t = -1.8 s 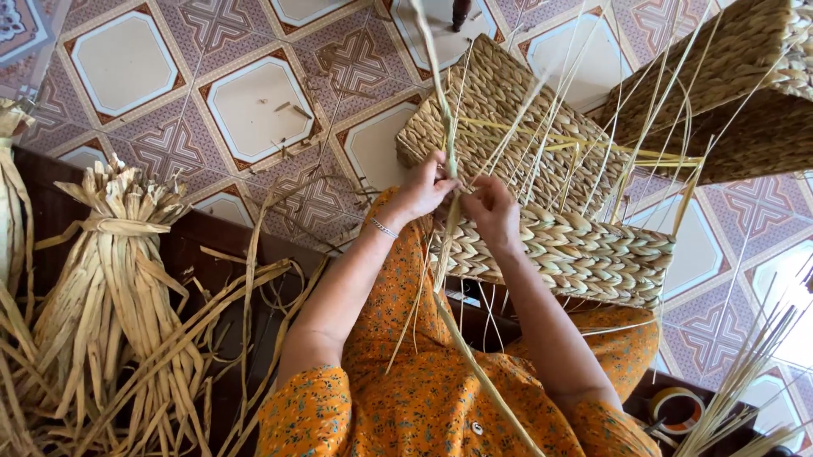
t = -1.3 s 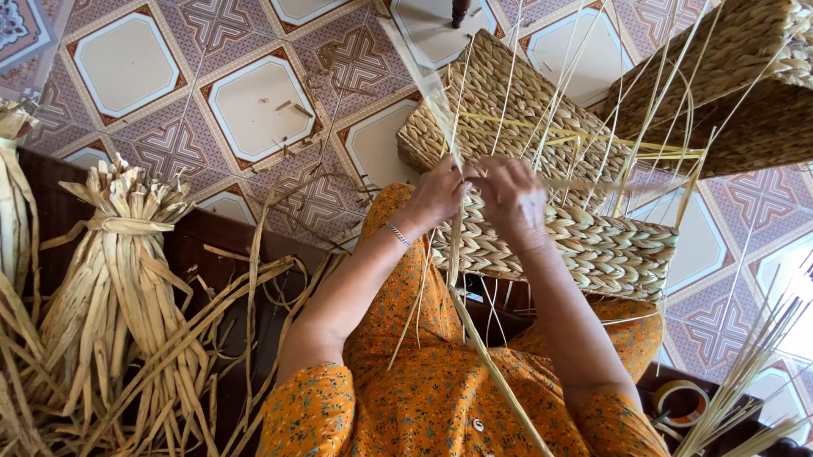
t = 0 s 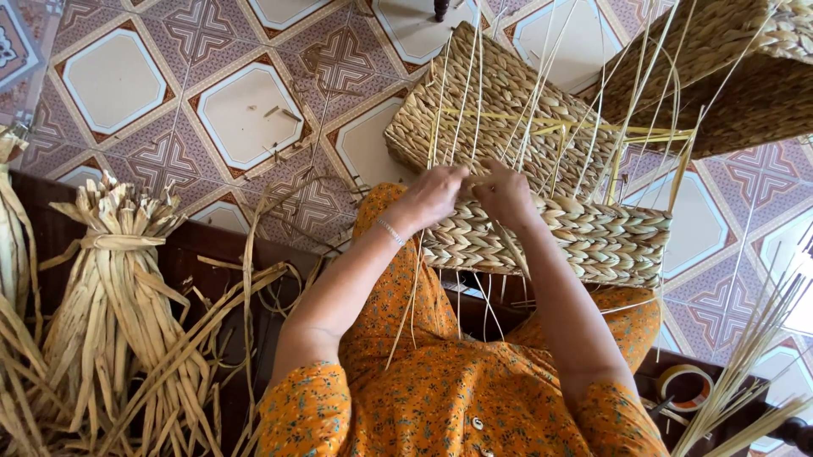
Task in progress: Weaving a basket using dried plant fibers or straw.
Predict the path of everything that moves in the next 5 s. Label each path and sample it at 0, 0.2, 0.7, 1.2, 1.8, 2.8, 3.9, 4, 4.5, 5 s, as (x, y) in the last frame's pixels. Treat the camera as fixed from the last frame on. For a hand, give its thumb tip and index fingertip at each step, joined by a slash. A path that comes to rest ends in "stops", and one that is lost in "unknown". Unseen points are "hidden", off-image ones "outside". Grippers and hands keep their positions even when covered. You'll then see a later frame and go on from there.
long pale dried fiber strand: (498, 228) (491, 112) (587, 154) (598, 191) (569, 237) (554, 241) (610, 265) (609, 261) (503, 206) (519, 194)
left hand: (458, 180)/(479, 158) (466, 171)/(459, 155) (475, 181)/(472, 177) (470, 171)/(466, 162) (500, 170)/(482, 174) (496, 195)/(493, 176) (481, 189)/(479, 188) (473, 181)/(474, 187) (484, 172)/(483, 168) (490, 187)/(500, 187)
right hand: (478, 186)/(483, 170) (477, 187)/(476, 181) (498, 161)/(501, 155) (495, 191)/(515, 202) (519, 211)/(523, 208) (536, 182)/(540, 189) (503, 189)/(512, 192) (490, 190)/(508, 191) (506, 193)/(520, 198) (530, 196)/(539, 198)

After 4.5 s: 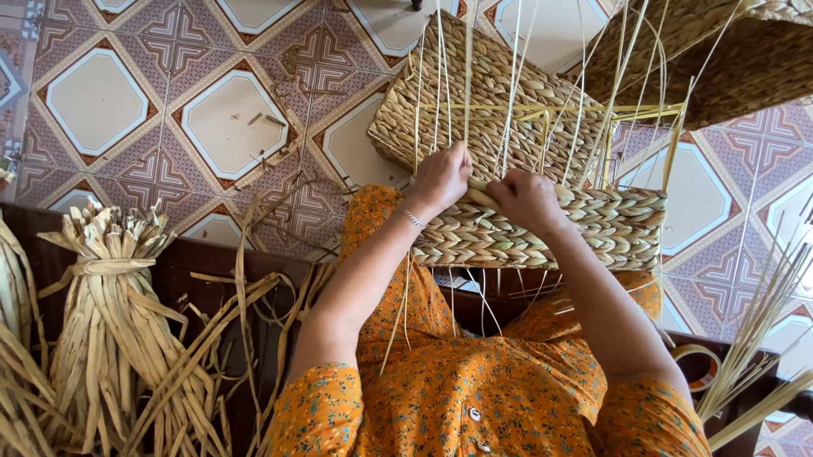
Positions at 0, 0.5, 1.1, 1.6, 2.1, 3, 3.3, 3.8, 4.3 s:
long pale dried fiber strand: (489, 201) (503, 188) (617, 153) (528, 167) (627, 156) (630, 220) (629, 223) (553, 213) (563, 230)
left hand: (468, 168)/(466, 164) (475, 183)/(485, 181) (506, 188)/(484, 188) (500, 182)/(499, 176) (485, 186)/(480, 182) (487, 167)/(489, 176) (494, 202)/(501, 183) (503, 181)/(495, 180) (503, 165)/(490, 169)
right hand: (490, 187)/(505, 191) (514, 189)/(524, 189) (516, 166)/(522, 170) (529, 151)/(535, 147) (498, 174)/(514, 178) (529, 187)/(535, 190) (534, 161)/(539, 170) (524, 184)/(528, 187) (528, 190)/(534, 195)

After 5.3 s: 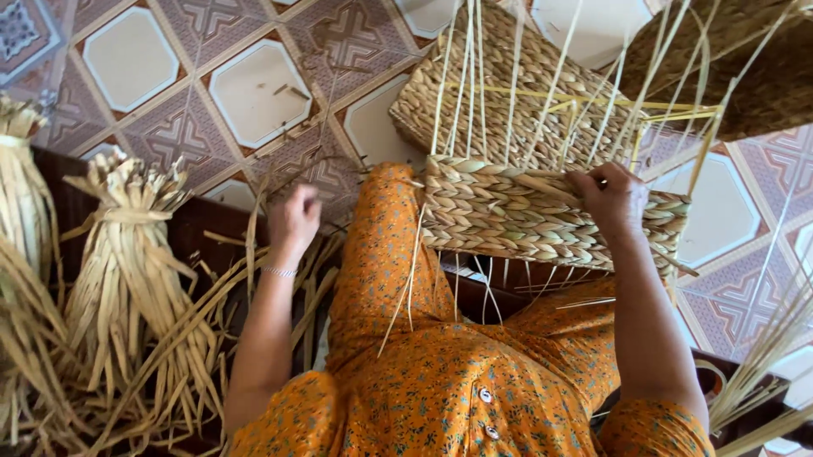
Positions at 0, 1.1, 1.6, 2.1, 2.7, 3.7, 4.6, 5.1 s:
long brown dried fiber strand: hidden (435, 210) (480, 250) (727, 242) (672, 213) (678, 293) (763, 244) (695, 260)
left hand: (319, 202)/(313, 192) (455, 203)/(466, 196) (545, 182)/(540, 171) (531, 164)/(526, 161) (525, 176)/(524, 173) (539, 160)/(541, 164) (533, 185)/(552, 170) (558, 185)/(541, 179)
right hand: (572, 175)/(590, 182) (583, 173)/(595, 177) (566, 183)/(562, 177) unknown

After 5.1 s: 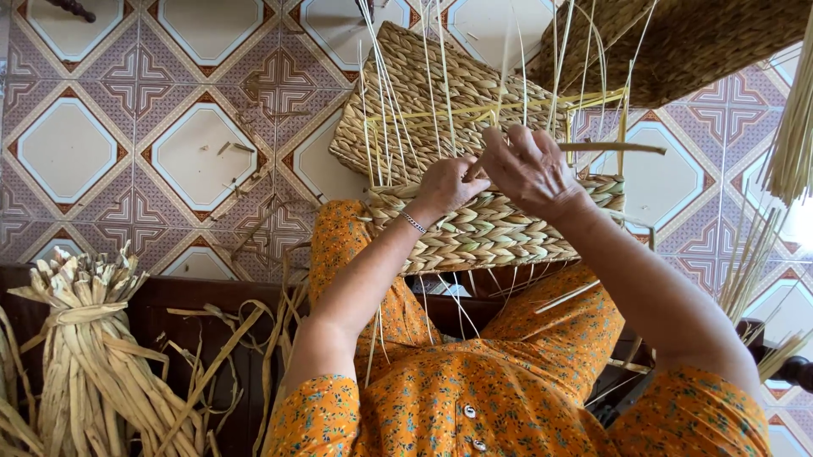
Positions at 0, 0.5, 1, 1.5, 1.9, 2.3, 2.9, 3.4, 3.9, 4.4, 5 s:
long brown dried fiber strand: (629, 226) hidden hidden hidden hidden hidden hidden (580, 32) (575, 43) (442, 110) (405, 86)
left hand: (491, 185)/(475, 183) (484, 181)/(477, 163) (475, 183)/(472, 176) (474, 162)/(466, 160) (467, 139)/(459, 141) (480, 160)/(478, 130) (486, 192)/(494, 186) (480, 158)/(475, 147) (476, 179)/(474, 181) (464, 175)/(470, 165) (369, 152)/(368, 158)
right hand: (491, 152)/(495, 154) (504, 141)/(521, 148) (504, 168)/(517, 155) (509, 184)/(523, 193) (549, 183)/(560, 177) (549, 194)/(555, 196) (568, 191)/(585, 187) (500, 173)/(502, 173) (489, 153)/(481, 149) (522, 151)/(523, 144) (534, 142)/(521, 143)

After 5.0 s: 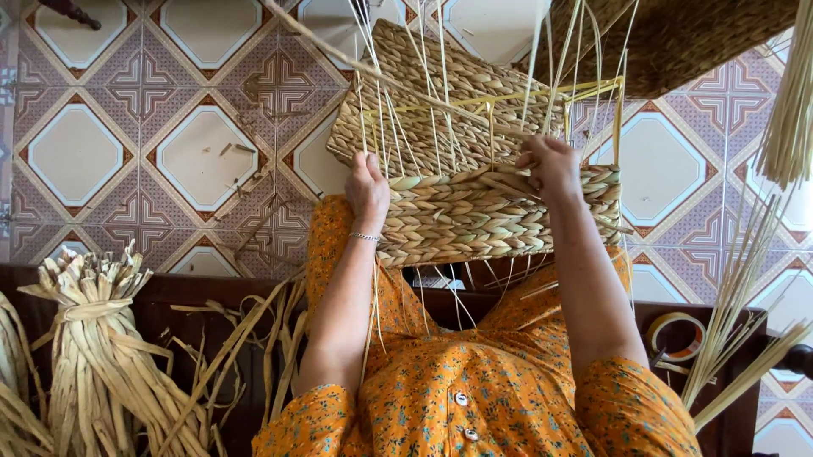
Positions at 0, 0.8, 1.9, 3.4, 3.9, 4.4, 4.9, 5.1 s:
partly woven basket on yellow wire frame: (489, 208) (487, 207) (472, 212) (484, 209) (477, 198) stops
long brown dried fiber strand: (406, 89) (466, 110) (524, 153) (732, 216) (697, 222) (686, 180) (695, 186) (705, 256)
left hand: (372, 155)/(371, 161) (367, 147)/(371, 146) (362, 144)/(365, 141) (354, 135)/(362, 134) (352, 125)/(358, 125) (349, 133)/(357, 131) (350, 136)/(352, 133) (356, 137)/(352, 128)
right hand: (535, 143)/(523, 144) (554, 177)/(551, 181) (587, 188)/(574, 194) (652, 226)/(625, 205) (637, 222)/(608, 207) (609, 233)/(596, 228) (625, 232)/(607, 226) (661, 241)/(632, 240)

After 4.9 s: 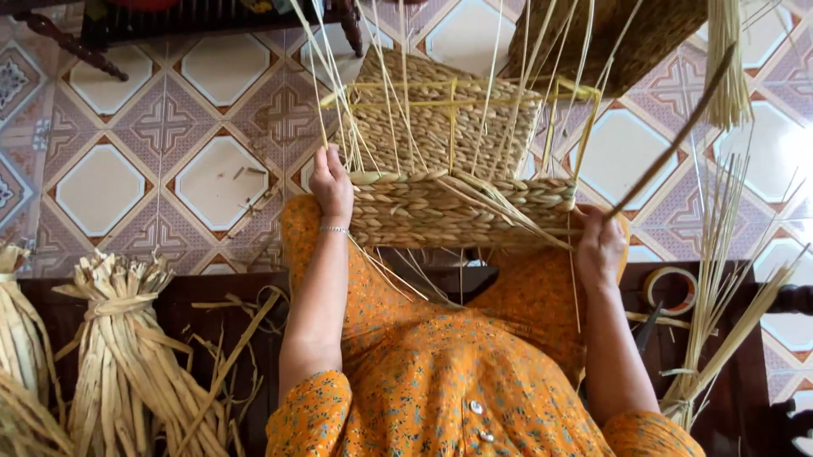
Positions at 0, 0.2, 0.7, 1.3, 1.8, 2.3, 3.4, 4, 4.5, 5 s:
long brown dried fiber strand: (663, 159) (687, 227) (542, 205) hidden hidden hidden hidden hidden hidden hidden
left hand: (331, 148)/(333, 146) (336, 149)/(332, 141) (455, 170)/(456, 153) (464, 171)/(461, 163) (474, 182)/(488, 160) (493, 192)/(479, 187) (482, 165)/(487, 138) (484, 199)/(502, 186) (500, 184)/(499, 180) (499, 167)/(492, 162)
right hand: (603, 211)/(587, 208) (642, 217)/(615, 221) (575, 216)/(578, 227) (494, 182)/(501, 181) (514, 178)/(519, 174) (516, 177)/(521, 170) (523, 199)/(531, 190) (543, 174)/(543, 171) (543, 189)/(553, 182) (525, 198)/(539, 191)

